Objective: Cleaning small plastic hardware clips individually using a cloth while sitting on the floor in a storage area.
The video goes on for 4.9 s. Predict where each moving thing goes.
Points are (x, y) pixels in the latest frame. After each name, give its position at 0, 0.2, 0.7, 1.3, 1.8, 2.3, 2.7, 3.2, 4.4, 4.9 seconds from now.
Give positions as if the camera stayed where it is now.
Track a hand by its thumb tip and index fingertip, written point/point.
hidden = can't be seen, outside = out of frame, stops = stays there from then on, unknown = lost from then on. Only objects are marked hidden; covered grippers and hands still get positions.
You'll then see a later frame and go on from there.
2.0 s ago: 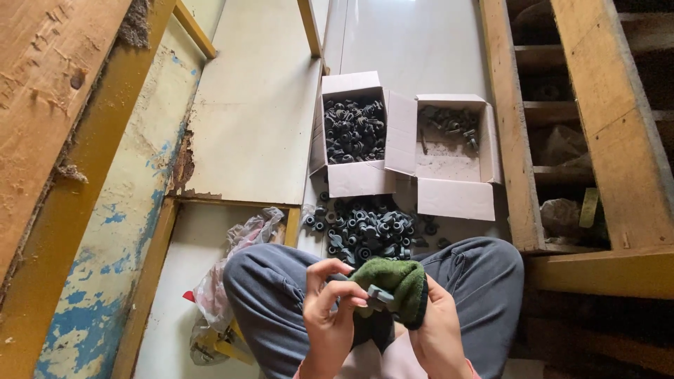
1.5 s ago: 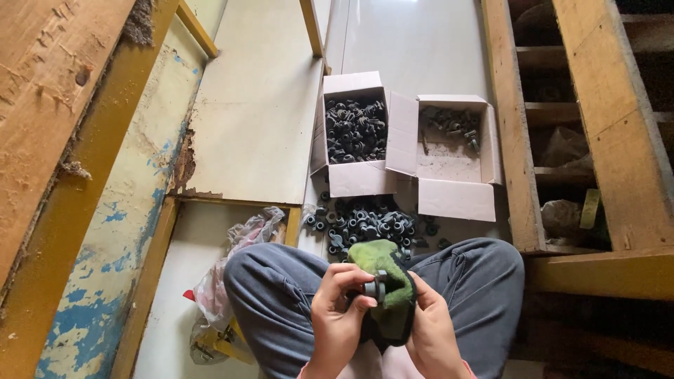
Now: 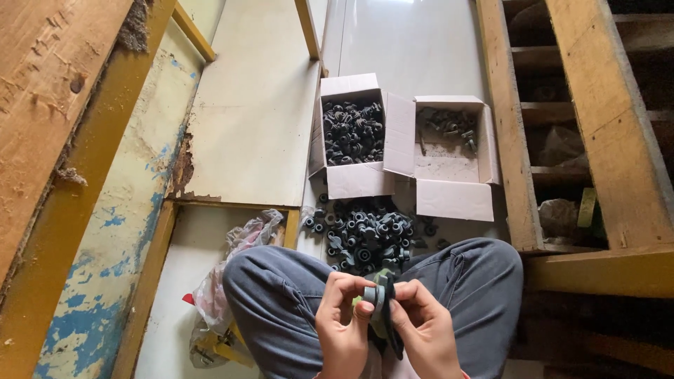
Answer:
green cloth with dark edge: (388, 310) (388, 305) (391, 312) (388, 295) (393, 293) (400, 294) (385, 281) (389, 292) (390, 281) (375, 287)
gray plastic threaded clip: (375, 296) (377, 295) (378, 293) (380, 295) (385, 297) (375, 282) (387, 296) (386, 301) stops
left hand: (375, 299)/(376, 292) (377, 297)/(377, 289) (376, 297)/(373, 282) (381, 302)/(374, 289) (381, 305)/(387, 291) (382, 303)/(369, 273) (394, 317)/(385, 287) (389, 320)/(376, 298) (378, 302)/(379, 289) (380, 312)/(373, 306)
right hand: (390, 304)/(389, 298) (392, 305)/(393, 303) (399, 308)/(395, 302) (392, 315)/(394, 306) (397, 310)/(392, 296) (415, 294)/(407, 285) (402, 301)/(399, 289) (402, 308)/(397, 293) (391, 318)/(394, 304) (390, 313)/(394, 307)

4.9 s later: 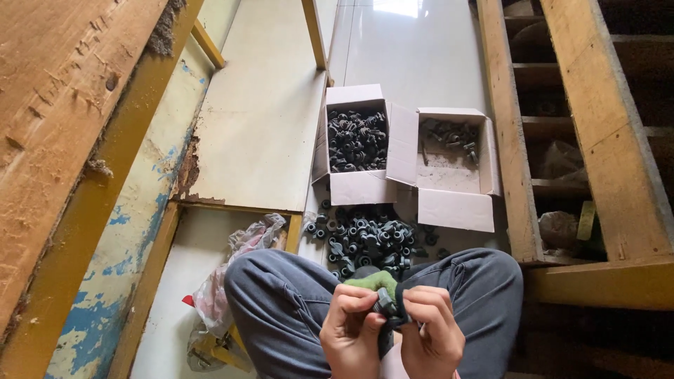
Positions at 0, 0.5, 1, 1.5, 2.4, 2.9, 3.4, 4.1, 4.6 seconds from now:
green cloth with dark edge: (379, 288) (400, 305) (385, 300) (395, 290) (398, 294) (390, 290) (394, 285) (389, 293) (381, 304)
gray plastic threaded clip: (385, 302) (391, 311) (388, 304) (383, 308) (385, 305) (385, 300) (403, 286) (392, 293) (402, 302)
left hand: (384, 312)/(377, 306) (384, 310)/(394, 295) (372, 296)/(384, 279) (380, 312)/(376, 300) (388, 319)/(375, 287) (383, 321)/(382, 286) (373, 289)/(382, 284) (381, 299)/(374, 294) (376, 296)/(372, 299)
right hand: (393, 314)/(397, 307) (405, 309)/(403, 295) (389, 323)/(393, 301) (405, 320)/(406, 310) (403, 309)/(404, 302) (402, 308)/(410, 299) (420, 302)/(434, 298) (407, 304)/(423, 302) (395, 317)/(389, 294)

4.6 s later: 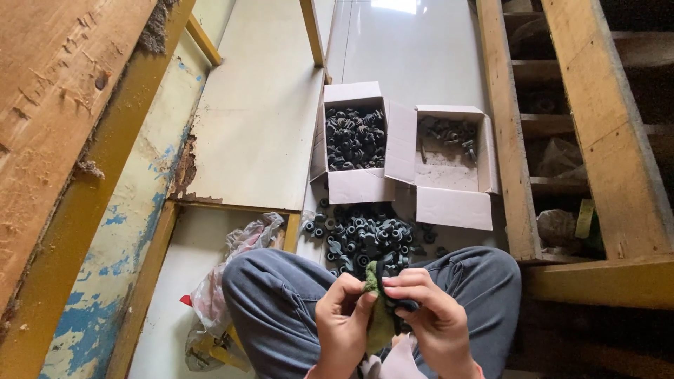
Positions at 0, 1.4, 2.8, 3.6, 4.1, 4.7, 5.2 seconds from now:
green cloth with dark edge: (379, 303) (381, 304) (391, 280) hidden hidden (409, 242) (406, 288)
gray plastic threaded clip: (400, 301) (391, 290) hidden hidden hidden hidden hidden
gray plastic threaded clip: hidden hidden hidden hidden hidden (396, 224) (408, 264)
left hand: (374, 294)/(370, 298) (381, 307)/(372, 280) (371, 261)/(373, 260) (416, 152)/(416, 140) (429, 132)/(426, 131) (399, 199)/(393, 201) (388, 273)/(389, 255)
right hand: (393, 316)/(387, 293) (407, 298)/(408, 297) (403, 265)/(394, 265) unknown

